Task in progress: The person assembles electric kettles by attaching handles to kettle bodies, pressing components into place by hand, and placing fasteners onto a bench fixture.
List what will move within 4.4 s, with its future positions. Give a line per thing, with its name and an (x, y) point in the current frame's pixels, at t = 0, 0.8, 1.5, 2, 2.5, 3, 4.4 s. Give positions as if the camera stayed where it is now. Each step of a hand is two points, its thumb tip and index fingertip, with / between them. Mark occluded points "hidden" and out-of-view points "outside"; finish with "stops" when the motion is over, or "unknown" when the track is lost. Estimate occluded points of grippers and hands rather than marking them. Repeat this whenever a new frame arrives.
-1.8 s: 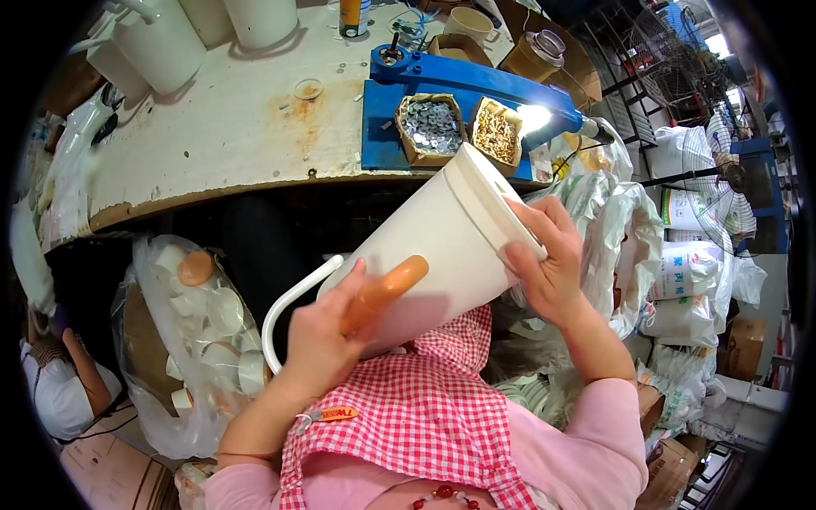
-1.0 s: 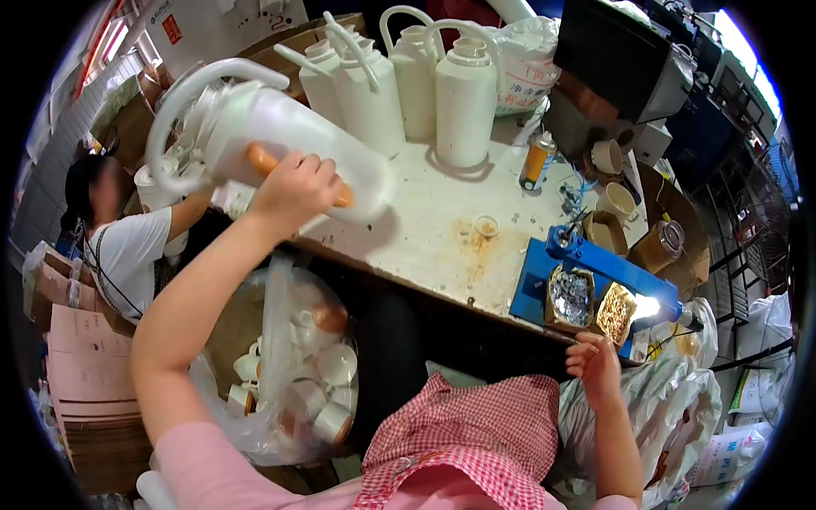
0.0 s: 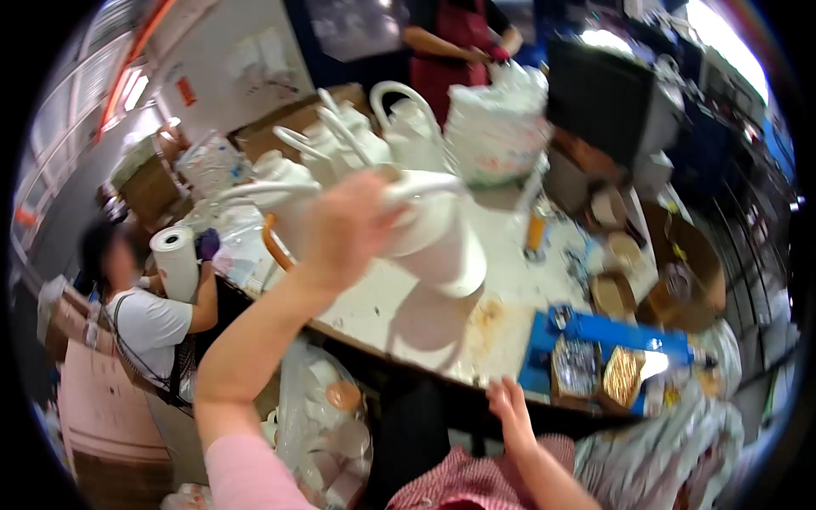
white kettle body with carry handle: (431, 236) (457, 467) (461, 470) (465, 475) (462, 477) (459, 476) (397, 408)
small brass rivet: hidden hidden (618, 371) (562, 298) (570, 297) (570, 297) hidden
left hand: (399, 207)/(384, 198) (427, 446)/(422, 413) (420, 442)/(416, 414) (418, 446)/(415, 416) (418, 443)/(415, 416) (421, 440)/(417, 413) (296, 378)/(307, 368)
right hand: (501, 393)/(502, 378) (626, 371)/(631, 371) (618, 380)/(616, 373) (567, 302)/(569, 295) (583, 331)/(585, 323) (569, 362)/(571, 358) (533, 402)/(526, 384)

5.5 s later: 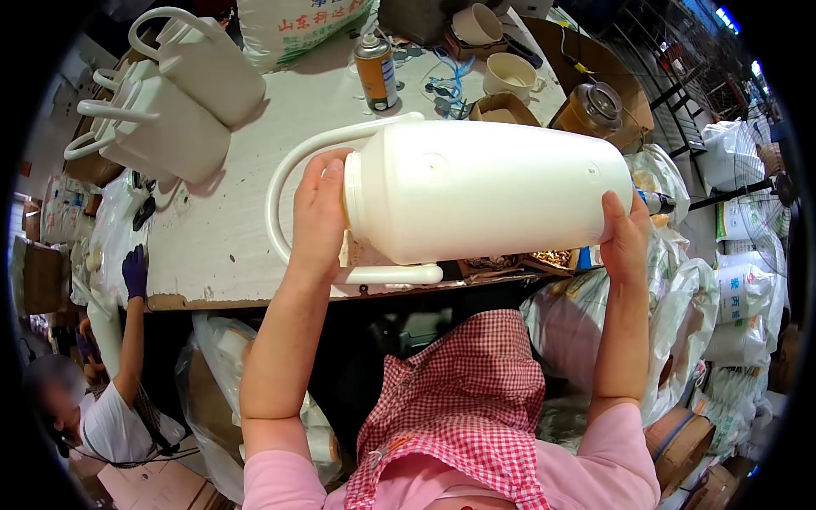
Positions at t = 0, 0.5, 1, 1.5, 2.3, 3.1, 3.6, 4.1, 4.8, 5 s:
white kettle body with carry handle: (485, 191) (511, 197) (515, 200) (505, 190) (506, 188) (459, 230) (465, 230) (469, 225) (473, 220) (499, 217)
orange kettle handle: hidden hidden hidden hidden (699, 356) (529, 234) (518, 223) (433, 151) (442, 145) (520, 134)
left hand: (335, 159)/(359, 153) (365, 162)/(364, 137) (445, 166)/(430, 126) (438, 165)/(426, 132) (435, 155)/(423, 125) (447, 192)/(415, 152) (444, 195)/(416, 154) (448, 195)/(416, 144) (451, 197)/(429, 151) (451, 186)/(428, 137)
right hand: (610, 191)/(599, 171) (597, 197)/(588, 188) (674, 305)/(668, 310) (669, 321)/(672, 304) (691, 357)/(703, 348) (423, 151)/(447, 161) (413, 142)/(444, 151) (404, 167)/(445, 140) (412, 152)/(438, 125) (661, 145)/(656, 141)

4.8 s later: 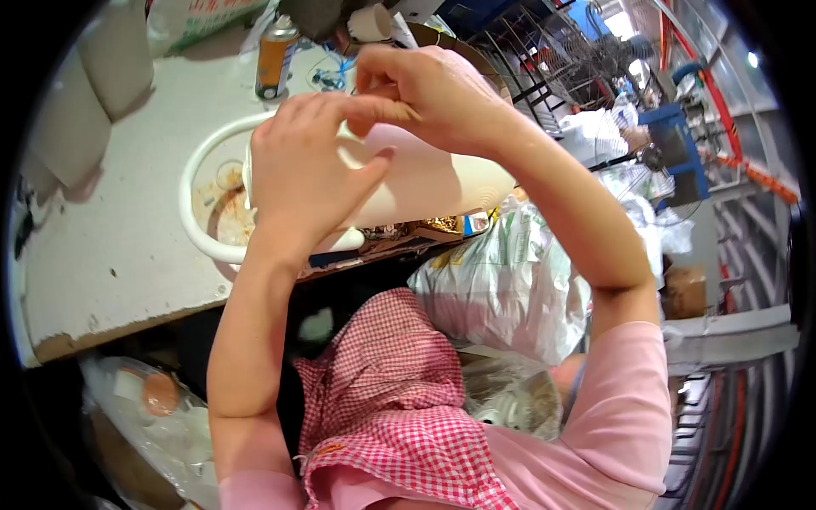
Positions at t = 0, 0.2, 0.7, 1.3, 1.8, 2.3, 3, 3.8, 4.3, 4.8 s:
white kettle body with carry handle: (402, 172) (423, 169) (433, 151) (207, 304) (213, 303) (215, 299) (211, 298) (213, 297) (211, 296) (209, 292)
orange kettle handle: (383, 102) (445, 99) (417, 25) (82, 271) (89, 268) (98, 275) (97, 276) (94, 267) (98, 274) (100, 276)
small brass rivet: hidden hidden hidden hidden hidden (442, 165) (351, 131) (354, 125) (354, 125) hidden
small silver washer: hidden hidden hidden hidden hidden hidden hidden hidden (402, 183) (357, 124)
left hand: (380, 153)/(362, 110) (379, 144)/(366, 96) (391, 45)/(357, 37) (77, 335)/(79, 333) (83, 332)/(82, 328) (91, 327)/(80, 319) (95, 342)/(82, 330) (83, 338)/(75, 327) (93, 340)/(78, 330) (92, 337)/(81, 328)
right hand: (358, 104)/(377, 86) (550, 114)/(542, 114) (540, 175)/(527, 174) (432, 206)/(428, 202) (431, 204)/(432, 202) (448, 165)/(445, 165) (356, 119)/(354, 124) (384, 217)/(378, 212) (410, 191)/(412, 185) (368, 134)/(376, 132)

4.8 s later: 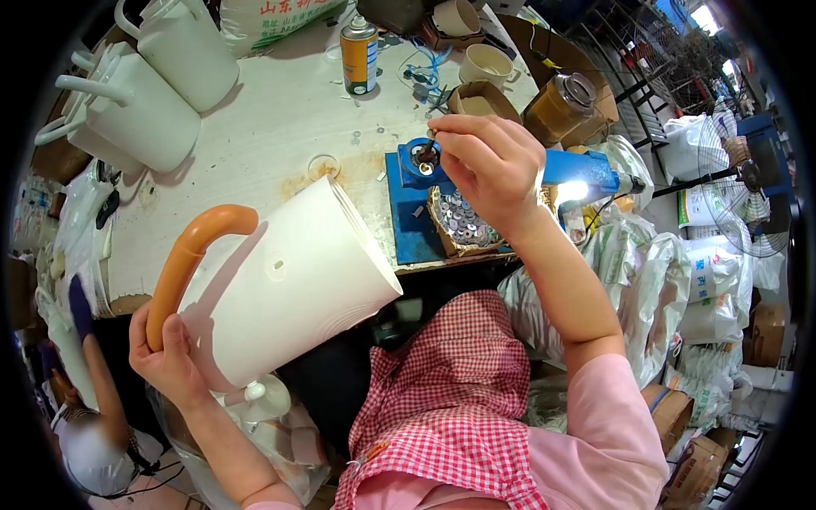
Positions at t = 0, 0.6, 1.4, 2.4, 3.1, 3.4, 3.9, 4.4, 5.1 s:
white kettle body with carry handle: (287, 280) (377, 165) (372, 185) (385, 185) (383, 172) (283, 283) (466, 324) (491, 360) (488, 372)
orange kettle handle: (182, 259) (304, 83) (363, 74) (374, 112) (351, 92) (371, 191) (408, 357) (419, 378) (448, 402)
white round kettle base: hidden hidden hidden hidden hidden hidden hidden (588, 434) (563, 309)
left hand: (168, 308)/(159, 299) (289, 117)/(256, 99) (429, 80)/(394, 81) (449, 132)/(410, 115) (424, 122)/(412, 113) (269, 244)/(261, 224) (485, 384)/(477, 356) (442, 417)/(450, 390) (433, 435)/(434, 404)
right hand: (445, 142)/(452, 141) (494, 161)/(464, 143) (486, 149)/(459, 147) (488, 147)/(463, 141) (495, 194)/(517, 171) (553, 407)/(556, 401) (554, 439)/(556, 432) (604, 453)/(610, 416) (565, 387)/(578, 335)

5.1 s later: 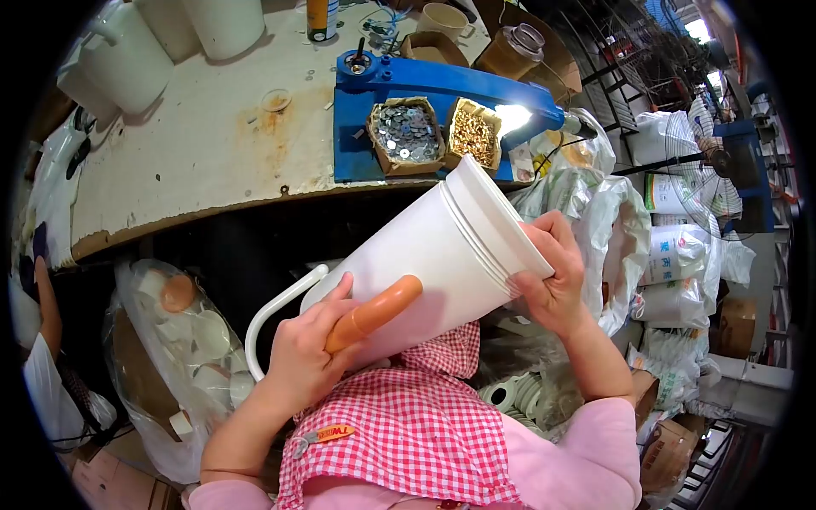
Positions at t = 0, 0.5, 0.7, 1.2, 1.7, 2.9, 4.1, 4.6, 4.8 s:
white kettle body with carry handle: (414, 268) (380, 272) (396, 269) (213, 247) (57, 159) (69, 161) stops
white kettle body with carry handle: (127, 61) (127, 61) (127, 61) (127, 61) (127, 61) (330, 290) (342, 309) (351, 302) (353, 302)
orange kettle handle: (375, 312) (379, 323) (379, 330) (140, 309) (48, 162) (65, 169) stops
white round kettle base: (501, 217) (476, 200) (493, 213) (394, 163) (111, 188) (113, 180) stops
small brass rivet: hidden hidden hidden hidden hidden hidden (459, 125) (368, 43) (365, 44)
left hand: (357, 349)/(356, 307) (377, 351)/(362, 318) (368, 357)/(359, 320) (127, 306)/(102, 261) (83, 181)/(85, 169) (225, 305)/(206, 278) (222, 273)/(220, 250) stops
right hand: (503, 281)/(512, 223) (469, 228)/(473, 206) (516, 170)/(494, 160) (545, 139)/(489, 151) (453, 184)/(429, 202) (460, 262)/(455, 273) (460, 124)/(460, 117) (369, 38)/(369, 23) (366, 40)/(363, 27)

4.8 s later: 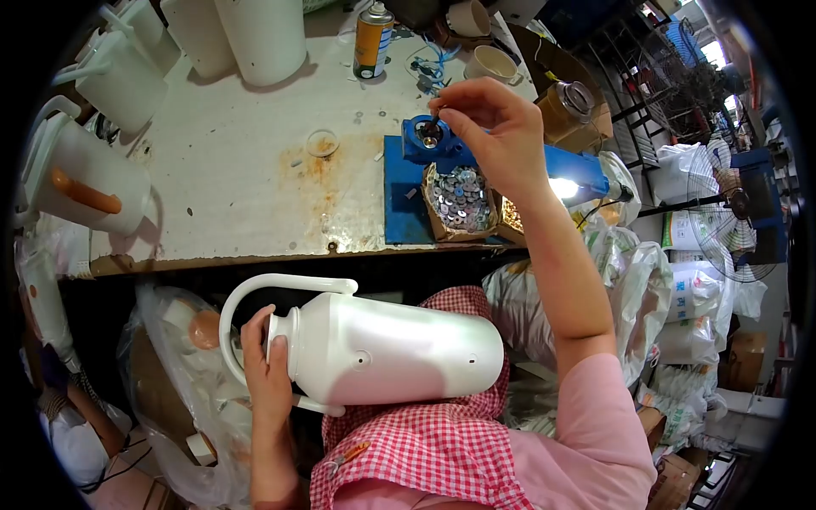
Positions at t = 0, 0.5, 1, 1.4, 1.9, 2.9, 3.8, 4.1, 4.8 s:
white kettle body with carry handle: (389, 351) (388, 350) (385, 353) (388, 351) (391, 347) (288, 300) (468, 156) (463, 158) (442, 143)
small silver washer: hidden hidden hidden (459, 201) (442, 100) hidden hidden hidden hidden
left hand: (277, 338)/(272, 310) (282, 329)/(278, 302) (280, 325)/(275, 299) (281, 326)/(276, 299) (280, 331)/(274, 304) (144, 353)/(156, 332) (336, 117)/(340, 119) (335, 114)/(341, 119) (445, 122)/(447, 83)
right hand: (445, 113)/(442, 96) (461, 120)/(458, 101) (452, 211)/(450, 205) (468, 209)/(465, 202) (452, 111)/(456, 104) (463, 276)/(437, 244) (583, 170)/(586, 153) (575, 168)/(579, 156) (612, 235)/(624, 225)

